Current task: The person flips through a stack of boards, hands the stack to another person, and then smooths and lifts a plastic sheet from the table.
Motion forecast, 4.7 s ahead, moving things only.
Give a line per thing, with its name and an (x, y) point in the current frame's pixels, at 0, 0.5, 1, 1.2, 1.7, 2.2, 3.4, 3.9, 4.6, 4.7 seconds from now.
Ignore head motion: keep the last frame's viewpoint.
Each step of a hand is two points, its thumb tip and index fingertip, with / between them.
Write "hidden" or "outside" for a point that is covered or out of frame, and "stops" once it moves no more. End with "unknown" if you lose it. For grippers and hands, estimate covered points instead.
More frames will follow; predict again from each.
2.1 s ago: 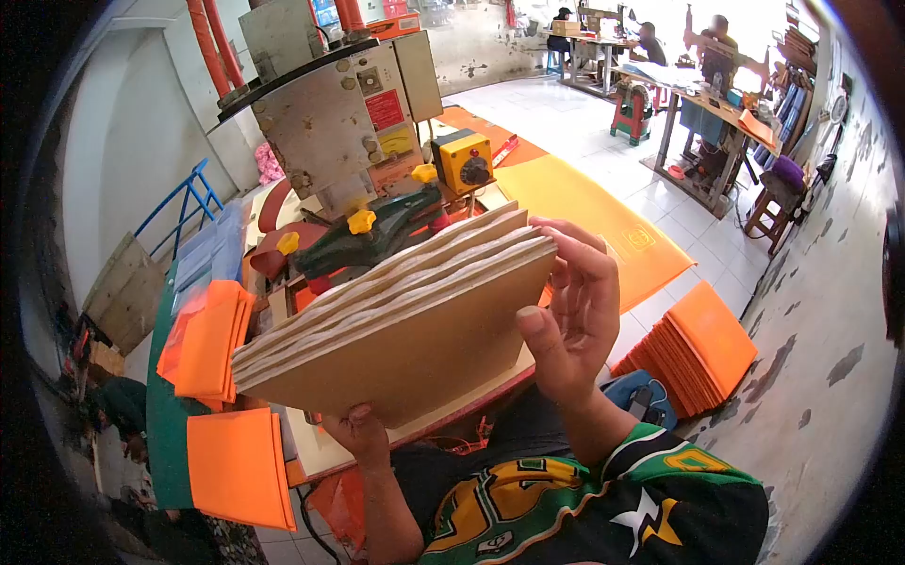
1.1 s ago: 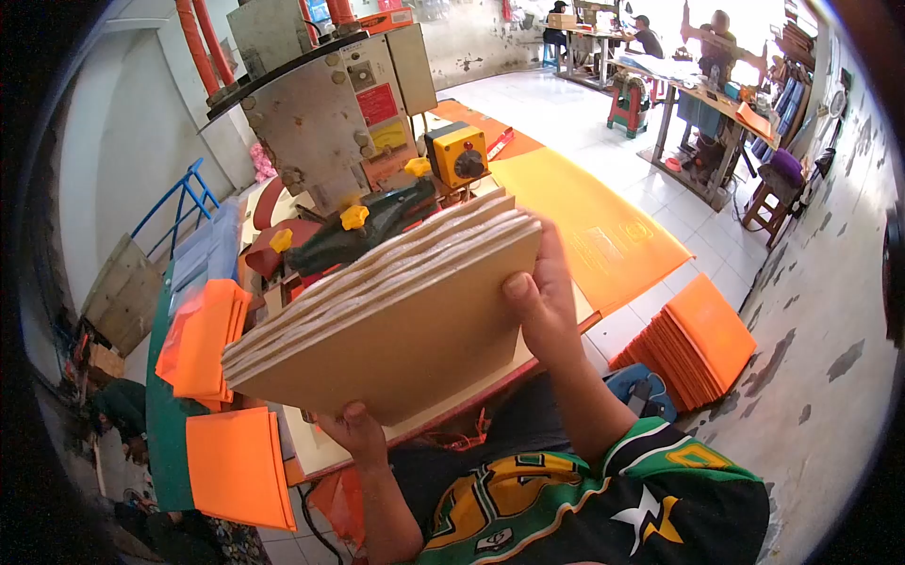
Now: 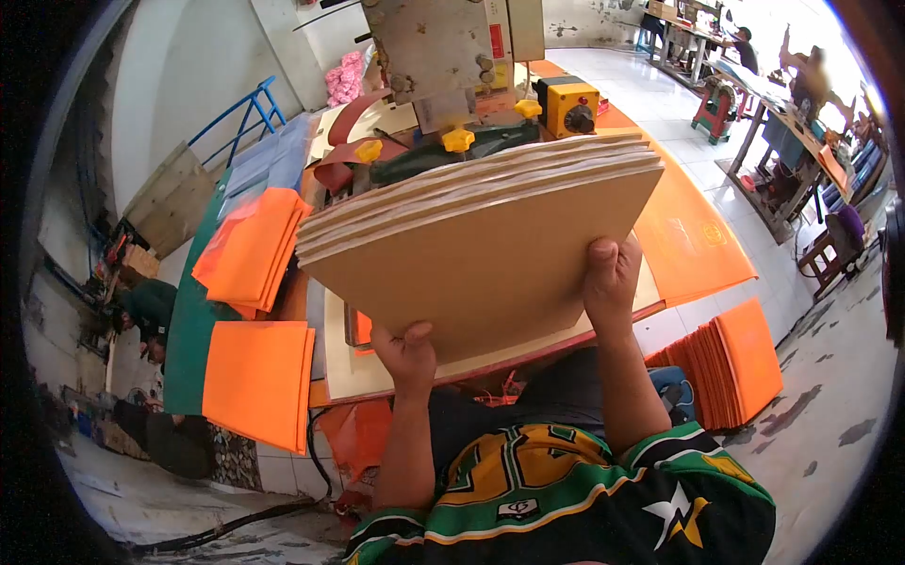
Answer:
stack of brown boards: (481, 247) (477, 236) (487, 227) stops
left hand: (419, 316)/(415, 304) (403, 314)/(403, 311) (407, 320)/(414, 309) (409, 322)/(410, 312) (408, 332)/(406, 315) (411, 329)/(394, 304) (411, 327)/(391, 302) (409, 328)/(399, 307) stops
right hand: (600, 239)/(580, 226) (602, 241)/(582, 214) (598, 242)/(588, 201) stops

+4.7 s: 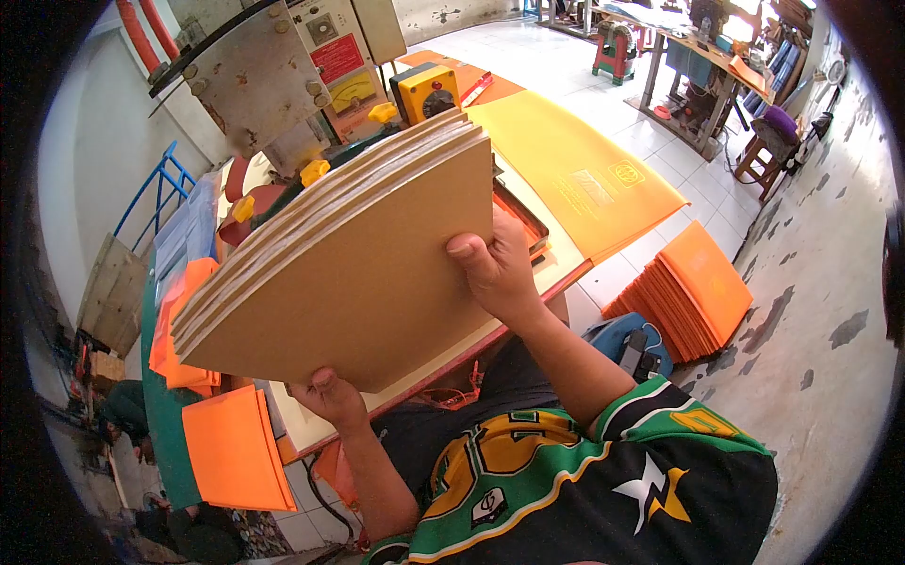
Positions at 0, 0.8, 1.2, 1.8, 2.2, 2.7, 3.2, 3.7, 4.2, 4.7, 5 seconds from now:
left hand: (317, 379)/(318, 350) (318, 380)/(323, 356) (320, 380)/(322, 354) (320, 375)/(321, 355) (332, 361)/(311, 345) (339, 364)/(309, 343) (329, 380)/(320, 346) (331, 366)/(318, 354) (335, 374)/(325, 350) (330, 376)/(315, 350) (325, 375)/(313, 347)

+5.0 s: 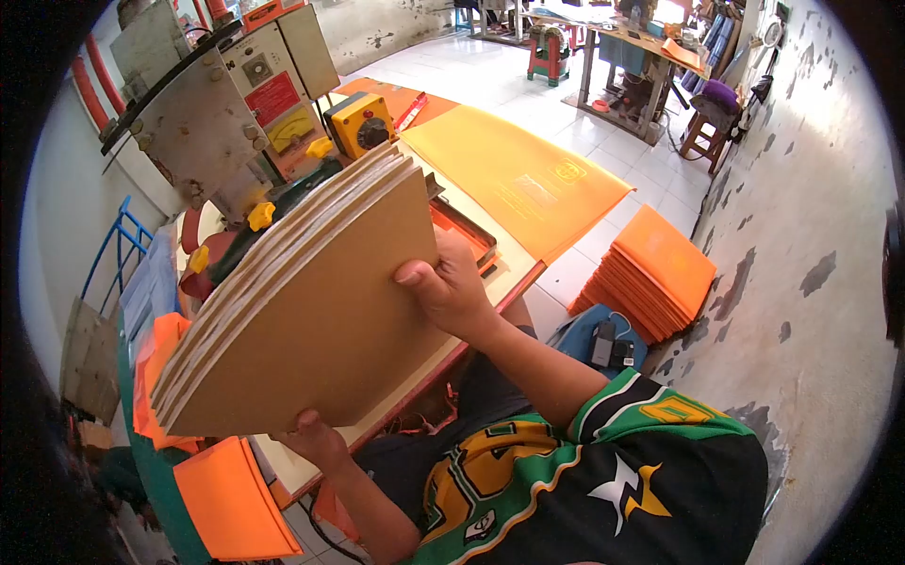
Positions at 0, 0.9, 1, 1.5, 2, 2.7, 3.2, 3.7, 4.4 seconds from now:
stack of brown boards: (310, 299) (306, 319) (308, 322) (315, 322) (312, 315) (306, 305) stops
left hand: (299, 413)/(285, 387) (307, 402)/(290, 398) (308, 410)/(294, 399) (312, 399)/(306, 394) (308, 400)/(288, 392) (308, 401)/(282, 388) (308, 413)/(288, 388) (308, 416)/(281, 386) (290, 406)/(286, 394)
right hand: (404, 274)/(383, 231) (414, 269)/(402, 253) (416, 270)/(401, 254) (418, 266)/(403, 246) (412, 265)/(404, 254) (399, 270)/(386, 238) (400, 270)/(385, 224) (403, 272)/(384, 226) (405, 274)/(385, 244)

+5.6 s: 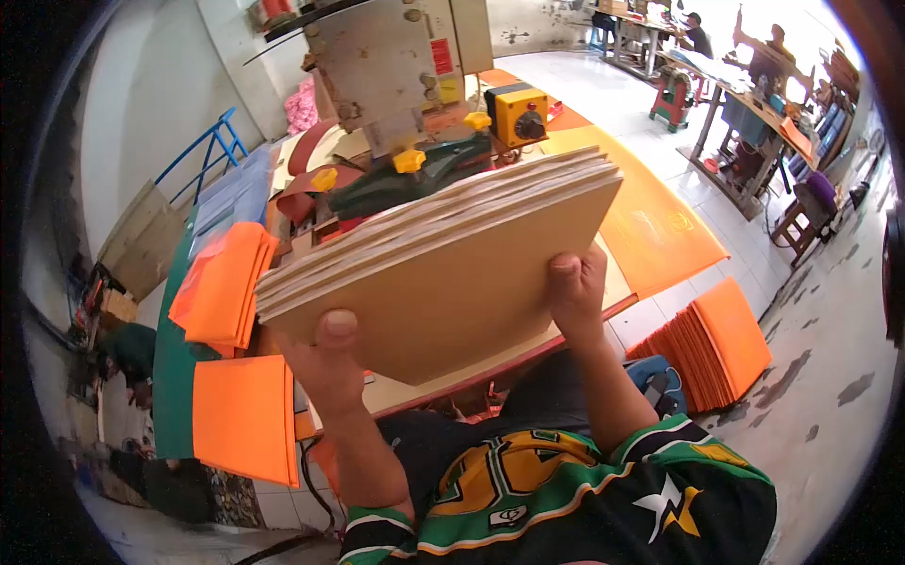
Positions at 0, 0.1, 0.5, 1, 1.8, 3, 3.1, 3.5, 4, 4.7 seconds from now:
stack of brown boards: (438, 264) (441, 261) (450, 257) (458, 253) (466, 293) (447, 267) (447, 265) (446, 268) (445, 274) (495, 370)
left hand: (330, 316)/(296, 259) (324, 309)/(290, 261) (329, 318)/(284, 258) (338, 319)/(294, 257) (427, 368)/(409, 348) (419, 352)/(387, 336) (420, 354)/(391, 337) (409, 353)/(390, 338) (416, 353)/(404, 344) (423, 384)/(396, 354)
right hand: (557, 253)/(542, 239) (557, 253)/(540, 237) (560, 258)/(541, 239) (564, 259)/(543, 217) (592, 279)/(558, 247) (568, 263)/(544, 241) (568, 262)/(544, 239) (568, 257)/(545, 242) (577, 264)/(543, 241) (591, 319)/(563, 299)

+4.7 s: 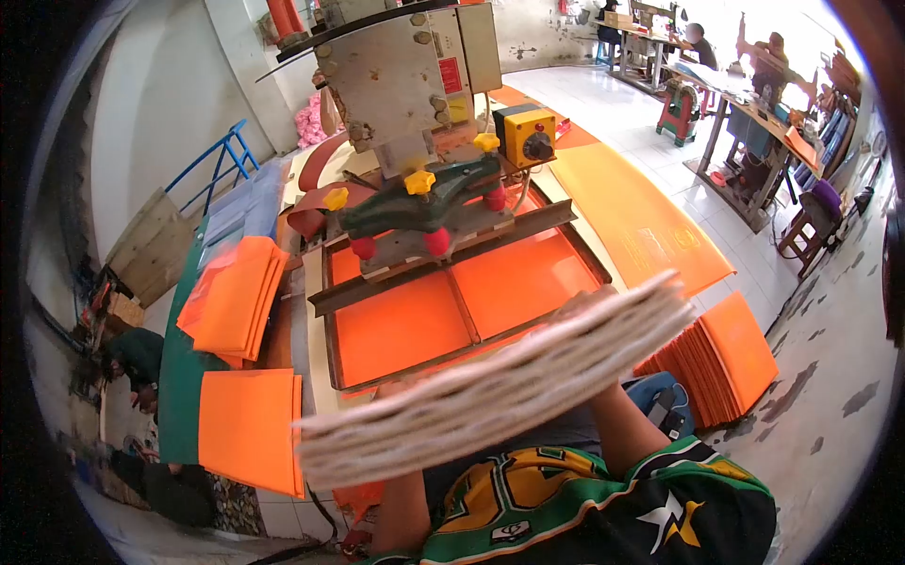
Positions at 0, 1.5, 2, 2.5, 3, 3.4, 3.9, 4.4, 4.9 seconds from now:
stack of brown boards: (502, 388) (444, 266) (424, 287) (421, 292) (415, 293) (416, 292) (421, 296) stops
left hand: (431, 402)/(405, 372) (437, 364)/(421, 350) (419, 386)/(392, 367) (421, 390)/(390, 365) (413, 388)/(391, 373) (416, 392)/(387, 373) (419, 392)/(395, 374) (411, 393)/(389, 377) (421, 395)/(386, 372)
right hand: (596, 339)/(570, 319) (544, 294)/(541, 258) (518, 319)/(523, 279) (523, 337)/(523, 293) (515, 347)/(524, 308) (518, 350)/(522, 308) (518, 351)/(522, 305) stops

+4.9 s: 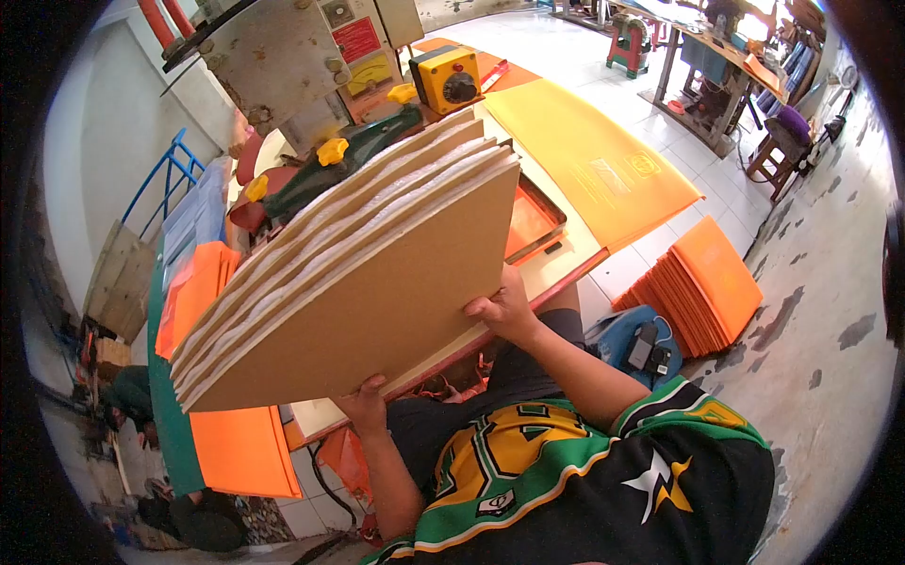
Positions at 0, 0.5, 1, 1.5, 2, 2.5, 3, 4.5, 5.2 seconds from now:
stack of brown boards: (358, 271) (385, 274) (389, 242) (378, 261) (369, 250) (368, 251) (350, 268) (336, 286) (366, 252)
left hand: (378, 373)/(343, 354) (379, 370)/(369, 359) (371, 372)/(359, 353) (383, 363)/(371, 352) (379, 355)/(364, 344) (381, 361)/(359, 339) (374, 358)/(364, 342) (257, 290)/(227, 222) (237, 497)/(248, 489)
right hand: (467, 312)/(461, 255) (465, 299)/(469, 291) (477, 307)/(476, 277) (472, 306)/(476, 278) (468, 300)/(468, 268) (471, 299)/(469, 265) (467, 196)/(493, 59) (434, 186)/(444, 171) (445, 181)/(455, 167)

